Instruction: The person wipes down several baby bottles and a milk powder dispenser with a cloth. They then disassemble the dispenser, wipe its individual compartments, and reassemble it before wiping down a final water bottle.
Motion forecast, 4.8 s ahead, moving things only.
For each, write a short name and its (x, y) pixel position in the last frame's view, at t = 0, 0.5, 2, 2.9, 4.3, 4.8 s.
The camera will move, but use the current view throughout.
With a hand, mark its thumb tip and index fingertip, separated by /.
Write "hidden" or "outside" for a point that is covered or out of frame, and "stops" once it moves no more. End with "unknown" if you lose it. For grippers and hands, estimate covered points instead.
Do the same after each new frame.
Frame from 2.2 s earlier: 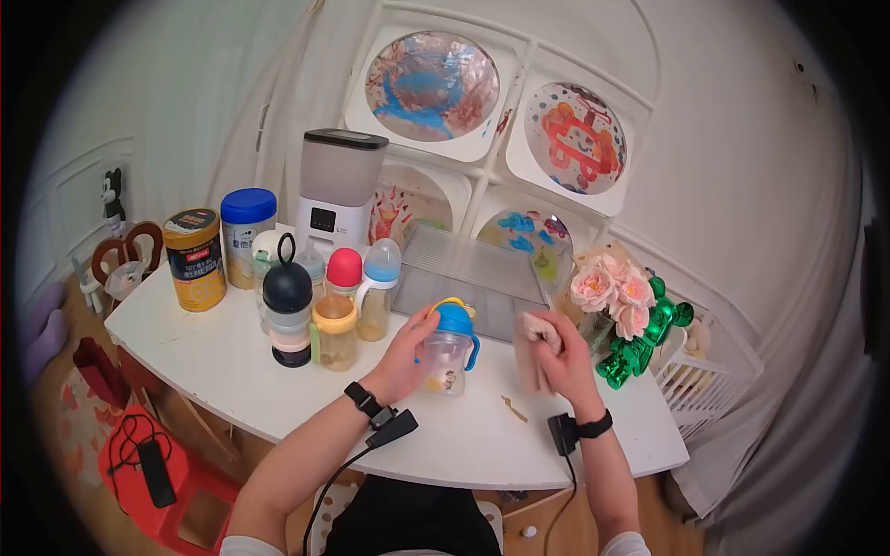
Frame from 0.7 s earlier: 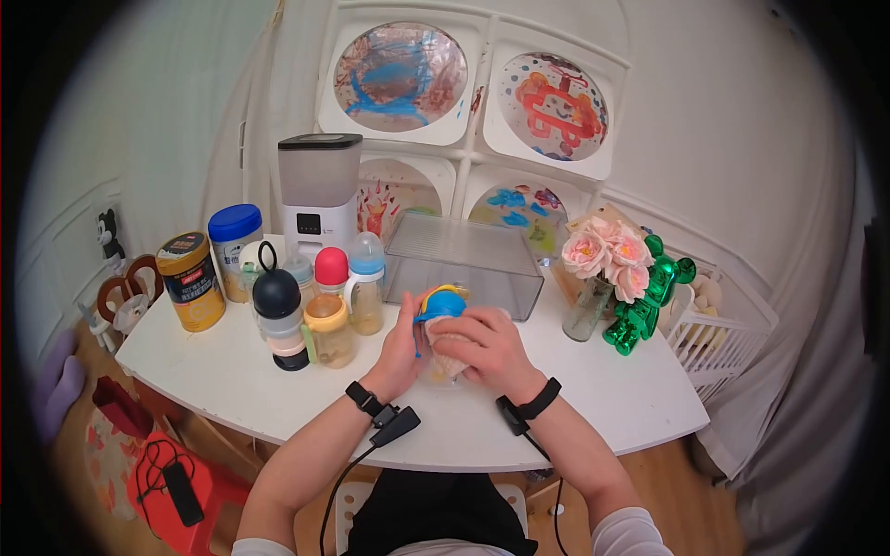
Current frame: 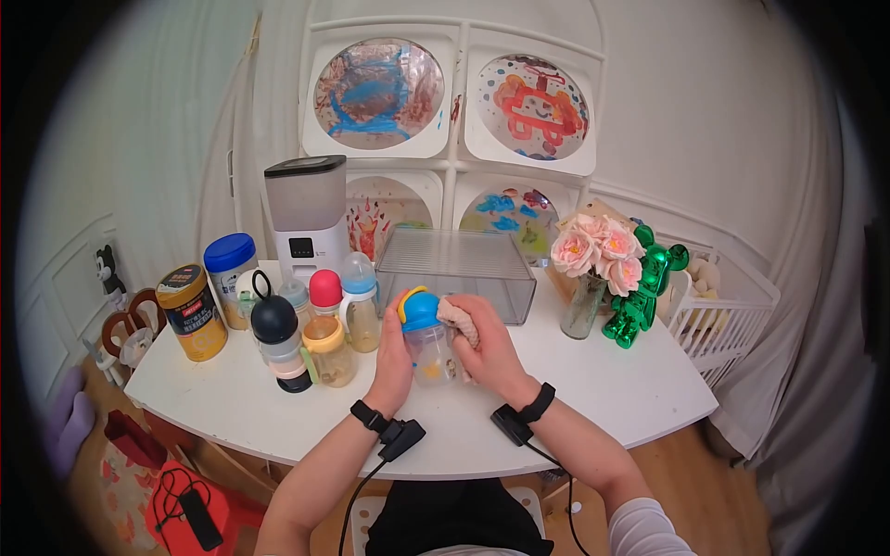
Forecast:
clear sippy cup with blue and yellow lid: (427, 338) (417, 325) (422, 328) (430, 341) (413, 329) (442, 351)
pale pink cloth: (458, 322) (455, 348) (491, 350) (469, 318) (468, 352) (466, 314)
left hand: (385, 307)/(414, 289) (362, 302)/(411, 296) (375, 300)/(421, 296) (415, 311)/(411, 311) (388, 305)/(404, 304) (440, 336)/(433, 308)
right hand: (460, 335)/(452, 303) (467, 353)/(449, 338) (491, 342)/(473, 337) (470, 330)/(458, 302) (471, 360)/(456, 349) (475, 333)/(451, 308)

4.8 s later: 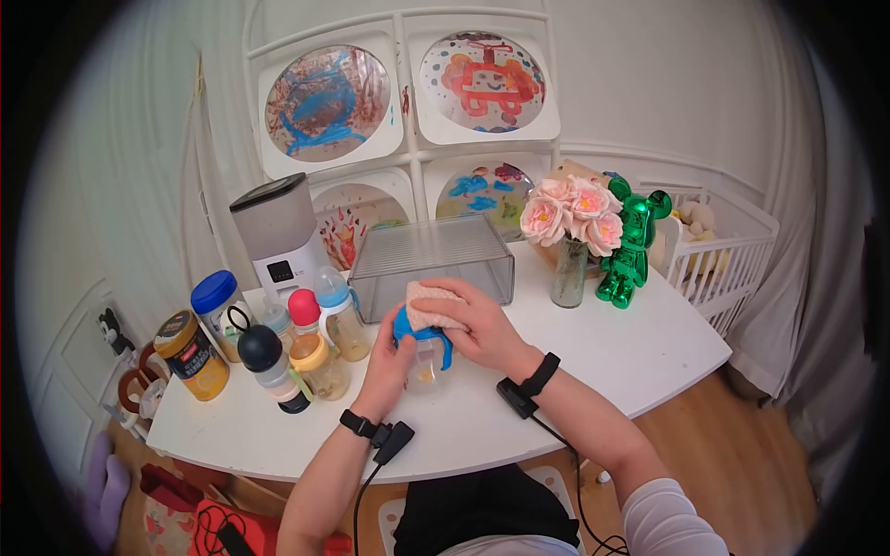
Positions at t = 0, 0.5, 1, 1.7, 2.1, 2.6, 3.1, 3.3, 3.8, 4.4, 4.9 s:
clear sippy cup with blue and yellow lid: (423, 347) (400, 329) (400, 328) (397, 322) (397, 328) (422, 350) (400, 329) (384, 326) (375, 324) (373, 323) (399, 318)
pale pink cloth: (434, 307) (438, 335) (428, 331) (402, 350) (416, 347) (437, 298) (429, 311) (421, 334) (418, 361) (433, 311) (449, 319)
left hand: (415, 334)/(408, 306) (393, 322)/(383, 305) (373, 318)/(391, 312) (354, 315)/(410, 313) (357, 318)/(402, 313) (389, 330)/(406, 308) (392, 320)/(390, 311) (373, 318)/(374, 312) (334, 318)/(384, 301) (335, 317)/(377, 305) (379, 323)/(377, 309)
right hand: (448, 324)/(416, 305) (436, 327)/(416, 292) (431, 345)/(410, 301) (427, 376)/(391, 366) (443, 365)/(413, 365) (457, 322)/(426, 300) (445, 334)/(415, 300) (440, 349)/(403, 330) (440, 377)/(412, 384) (453, 332)/(427, 330) (455, 324)/(428, 305)

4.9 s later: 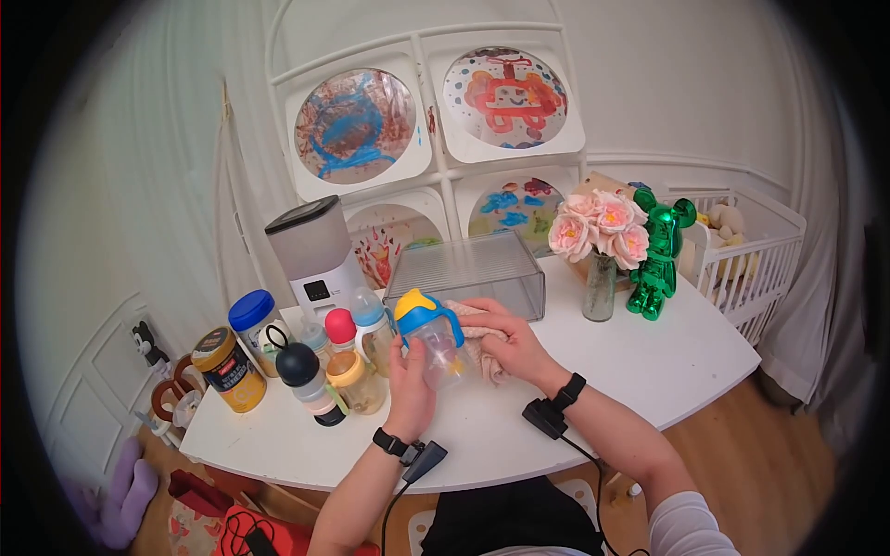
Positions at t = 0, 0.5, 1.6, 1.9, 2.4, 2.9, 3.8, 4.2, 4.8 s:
clear sippy cup with blue and yellow lid: (432, 336) (416, 332) (428, 345) (465, 373) (454, 362) (423, 354) (416, 353) (454, 357) (461, 376)
pale pink cloth: (480, 336) (477, 339) (479, 349) (479, 345) (486, 321) (468, 339) (514, 325) (600, 321) (459, 355)
left hand: (413, 341)/(411, 328) (426, 346)/(387, 328) (392, 342)/(426, 325) (436, 358)/(448, 327) (459, 378)/(431, 327) (388, 336)/(425, 321) (371, 336)/(422, 326) (456, 370)/(435, 325) (475, 389)/(441, 324)
right hand: (485, 341)/(460, 323) (491, 345)/(469, 337) (472, 371)/(457, 368) (480, 360)/(457, 356) (484, 331)/(460, 310) (472, 351)/(440, 331) (477, 393)/(476, 393) (542, 328)/(540, 328) (485, 360)/(468, 360)

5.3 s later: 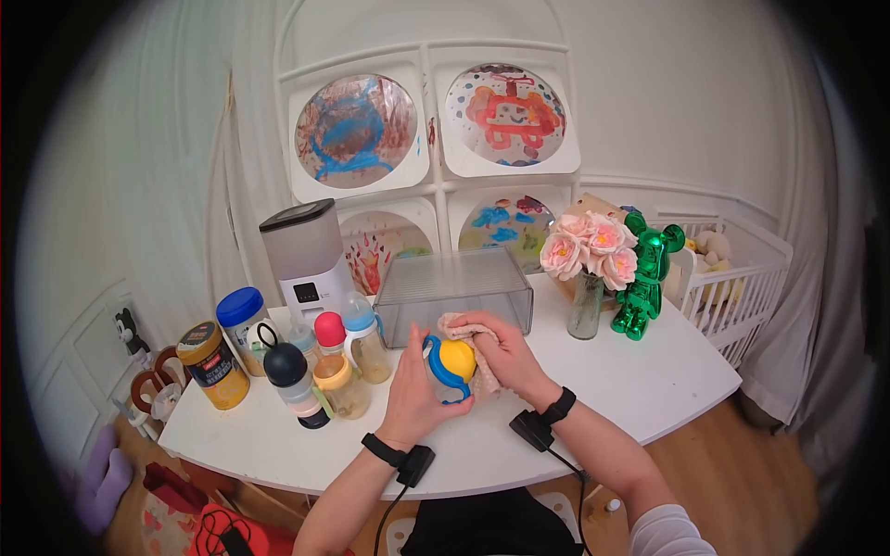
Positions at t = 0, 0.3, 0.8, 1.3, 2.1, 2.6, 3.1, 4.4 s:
clear sippy cup with blue and yellow lid: (448, 370) (438, 365) (433, 363) (438, 364) (446, 374) (437, 363) (428, 362) (426, 351)
pale pink cloth: (473, 342) (465, 341) (465, 347) (573, 358) (561, 360) (561, 360) (520, 354) (459, 367)
left hand: (471, 401)/(422, 326) (466, 391)/(404, 330) (460, 381)/(418, 328) (467, 389)/(418, 332) (472, 403)/(428, 339) (469, 388)/(417, 335) (454, 374)/(406, 342) (454, 376)/(409, 332)
right hand: (474, 343)/(455, 331) (468, 351)/(455, 336) (470, 364)/(459, 359) (507, 367)/(516, 363) (461, 337)/(436, 348) (465, 349)/(466, 329) (525, 368)/(520, 341) (462, 380)/(437, 363)

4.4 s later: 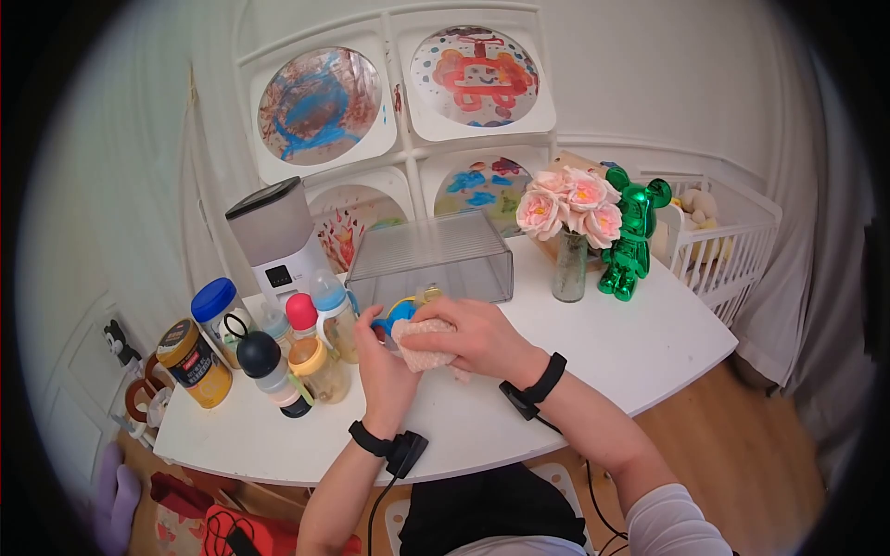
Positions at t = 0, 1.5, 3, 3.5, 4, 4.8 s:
clear sippy cup with blue and yellow lid: (400, 325) (385, 328) (403, 334) (419, 349) (418, 338) (409, 339)
pale pink cloth: (424, 343) (442, 334) (446, 339) (471, 327) (468, 340) (499, 311)
left hand: (433, 350)/(380, 307) (404, 338)/(357, 308) (433, 352)/(387, 306) (435, 374)/(403, 315) (442, 366)/(402, 301) (429, 344)/(387, 305)
right hand: (439, 354)/(409, 339) (436, 336)/(420, 310) (441, 350)/(428, 336) (452, 322)/(435, 303) (443, 303)/(428, 291) (500, 315)/(498, 302)

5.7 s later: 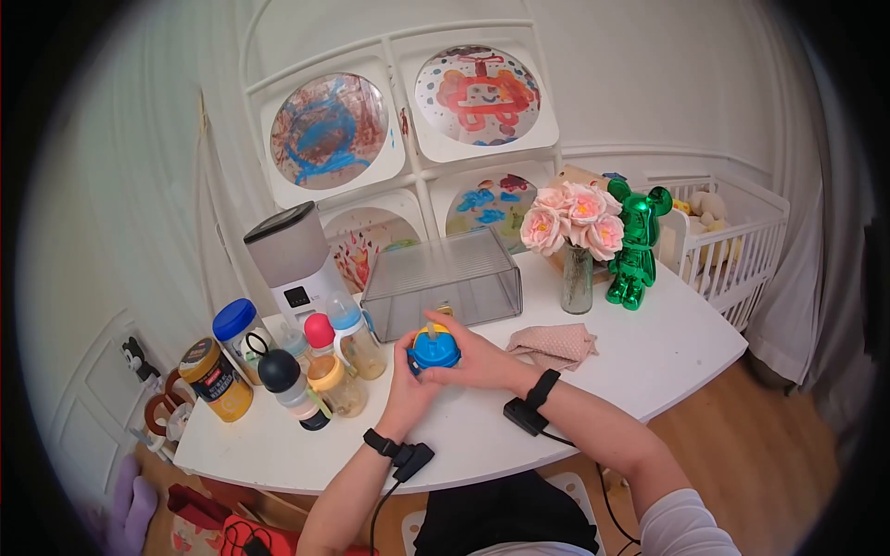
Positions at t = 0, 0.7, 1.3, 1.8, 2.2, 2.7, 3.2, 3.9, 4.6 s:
clear sippy cup with blue and yellow lid: (434, 353) (436, 367) (437, 371) (437, 367) (437, 368) (438, 367) (452, 328) (500, 304) (543, 295)
left hand: (451, 373)/(417, 330) (440, 370)/(416, 323) (433, 364)/(419, 329) (428, 355)/(426, 330) (431, 360)/(429, 332) (431, 364)/(428, 331) (430, 361)/(418, 328) (438, 370)/(431, 341) (441, 376)/(440, 353)
right hand: (427, 377)/(427, 315) (438, 388)/(421, 334) (432, 391)/(410, 341) (435, 392)/(428, 324) (435, 392)/(427, 330) (434, 390)/(430, 337) (441, 348)/(456, 300) (494, 315)/(516, 285) (534, 306)/(564, 276)

